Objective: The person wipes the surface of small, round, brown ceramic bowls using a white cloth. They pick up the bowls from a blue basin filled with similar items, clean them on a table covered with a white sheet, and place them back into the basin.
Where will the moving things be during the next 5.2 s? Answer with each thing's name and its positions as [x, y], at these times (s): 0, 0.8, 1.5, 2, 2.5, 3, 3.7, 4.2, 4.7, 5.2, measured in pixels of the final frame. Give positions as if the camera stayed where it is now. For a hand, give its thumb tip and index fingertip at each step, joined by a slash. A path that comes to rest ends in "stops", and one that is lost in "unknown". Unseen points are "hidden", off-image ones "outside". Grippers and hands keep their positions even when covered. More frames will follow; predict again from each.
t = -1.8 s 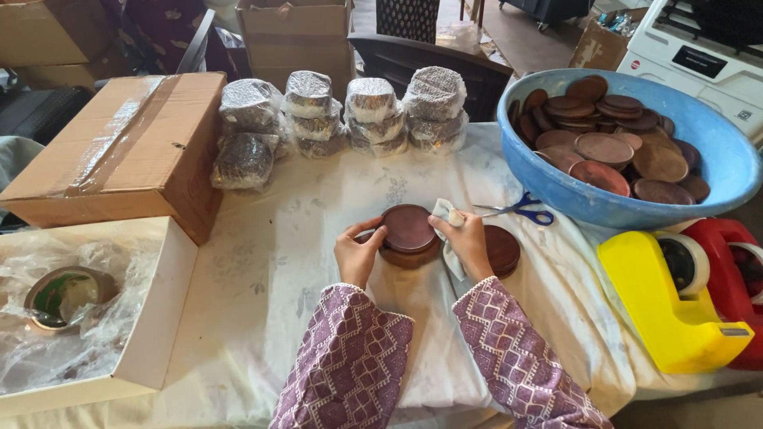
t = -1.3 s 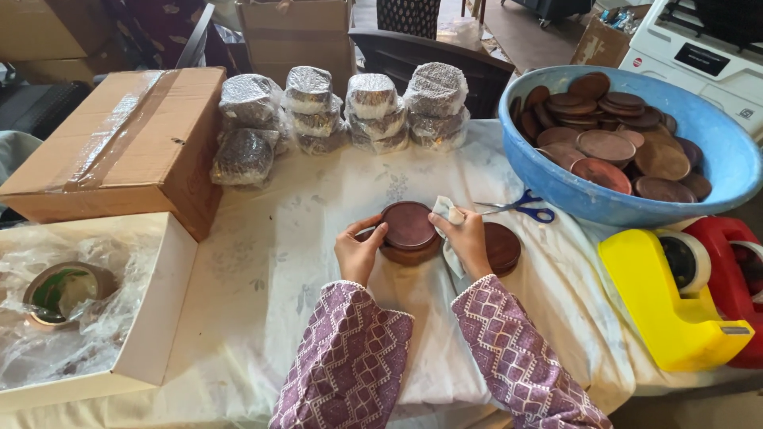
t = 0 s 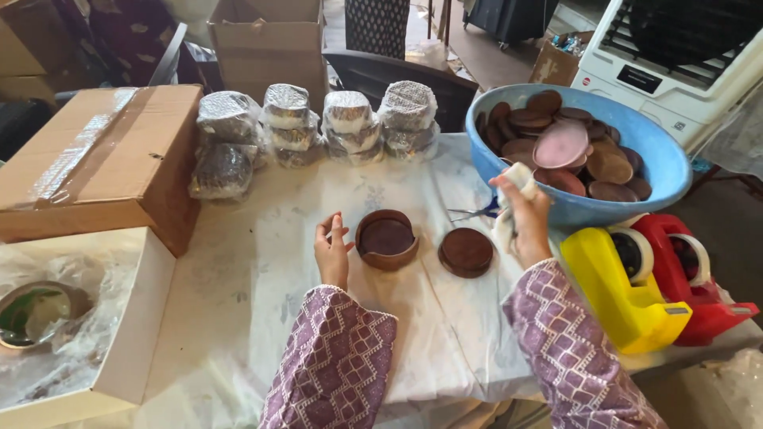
white cloth: [511, 203] [442, 210] [406, 218] [380, 228] [389, 216] [386, 218] [414, 213] [397, 231] [410, 215] [407, 218]
dark brown round coaster: [466, 249] [408, 222] [404, 231] [356, 207] [369, 204] [359, 199] [392, 222] [383, 237] [397, 226] [383, 225]
left hand: [337, 219]/[339, 215] [373, 221]/[370, 204] [396, 235]/[396, 221] [345, 223]/[329, 206] [353, 219]/[349, 200] [345, 216]/[338, 195] [382, 228]/[365, 200] [355, 222]/[365, 205] [329, 221]/[391, 210] [354, 218]/[358, 201]
right hand: [503, 178]/[505, 175] [419, 202]/[431, 190] [423, 212]/[409, 204] [388, 238]/[373, 223] [392, 236]/[377, 218] [386, 244]/[370, 233] [409, 213]/[416, 203] [390, 245]/[386, 224] [383, 232]/[415, 184] [399, 223]/[400, 211]

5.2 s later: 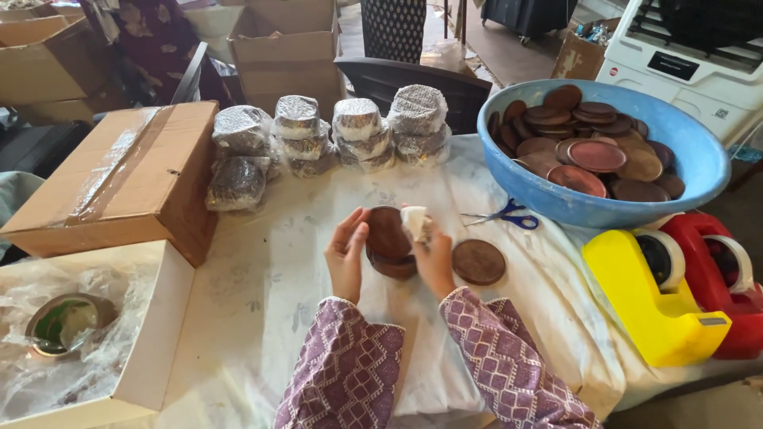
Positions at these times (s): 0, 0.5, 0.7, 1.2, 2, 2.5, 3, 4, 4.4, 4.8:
white cloth: [415, 223] [412, 234] [416, 232] [421, 228] [432, 234] [400, 239] [429, 226] [426, 222] [426, 229] [442, 226]
dark brown round coaster: [387, 232] [382, 236] [378, 239] [405, 241] [390, 238] [390, 240] [402, 230] [409, 236] [397, 229] [399, 234]
left hand: [359, 226]/[364, 207] [367, 226]/[378, 212] [352, 224]/[367, 204] [380, 245]/[398, 209] [379, 232]/[374, 216] [371, 234]/[408, 223] [409, 261]/[389, 210] [407, 248]/[406, 215] [422, 267]/[401, 215] [417, 264]/[396, 213]
right hand: [406, 229]/[408, 216] [407, 234]/[411, 211] [406, 233]/[408, 206] [411, 235]/[413, 197] [409, 225]/[411, 210] [384, 246]/[405, 202] [420, 219]/[408, 211] [416, 226]/[423, 193] [417, 220]/[406, 214] [420, 219]/[423, 208]

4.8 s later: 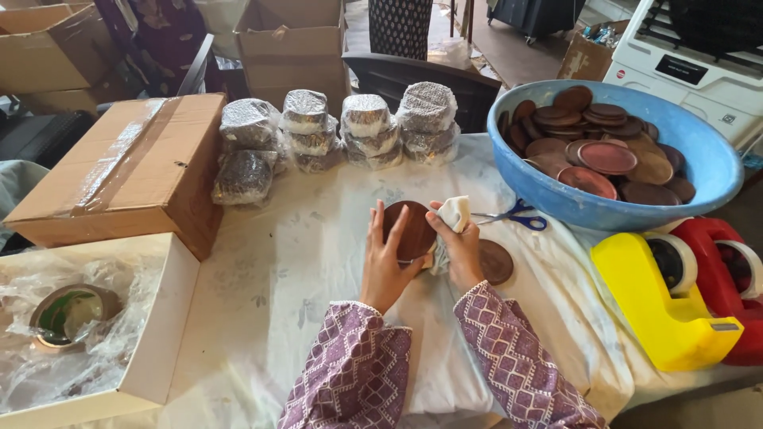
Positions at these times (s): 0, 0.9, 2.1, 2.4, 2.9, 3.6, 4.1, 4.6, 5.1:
white cloth: [451, 223] [447, 219] [452, 214] [493, 214] [493, 207] [435, 224] [471, 208] [415, 210] [408, 247]
light brown round coaster: [490, 261] [490, 261] [490, 261] [490, 261] [460, 234] [400, 243] stops
round brown coaster holder: [410, 260] [410, 260] [410, 260] [410, 260] [410, 260] [401, 248] [404, 245] stops
left hand: [425, 261]/[406, 209] [383, 239]/[368, 218] [381, 238]/[364, 222] [375, 232]/[357, 221] [362, 233]/[353, 222] [377, 241]/[371, 228] [349, 226]/[356, 221] [414, 260]/[366, 217] [421, 272]/[369, 222]
right hand: [429, 216]/[432, 204] [429, 229]/[443, 221] [435, 215]/[452, 211] [471, 234]/[495, 212] [477, 224]/[488, 214] [420, 236]/[434, 225] [478, 206]/[484, 198] [434, 221]/[421, 201] [420, 246]/[407, 246]

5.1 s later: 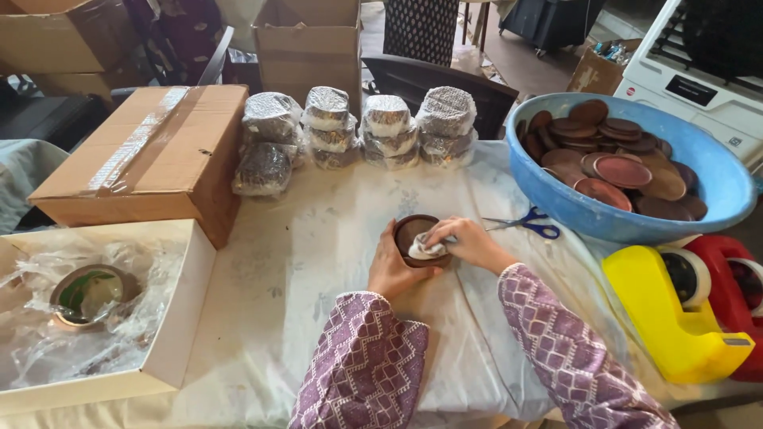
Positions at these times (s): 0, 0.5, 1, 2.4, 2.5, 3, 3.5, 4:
white cloth: [426, 247] [424, 227] [414, 231] [592, 189] stops
light brown round coaster: [418, 236] [423, 239] [420, 242] [432, 246] [432, 246] [424, 250] stops
round brown coaster holder: [422, 243] [424, 245] [422, 245] [431, 252] [431, 252] [425, 257] [424, 254] [422, 260]
left hand: [437, 271]/[387, 220] [440, 272]/[395, 220] [438, 274]/[395, 219] [407, 234]/[396, 229] [409, 236]/[398, 228] [400, 237]/[391, 232] stops
right hand: [437, 246]/[424, 245] [438, 235]/[424, 233] [429, 229]/[417, 226] [462, 224]/[470, 232] [454, 230]/[460, 235] [448, 234]/[454, 232] [448, 233]/[452, 231] [422, 259]/[430, 219]

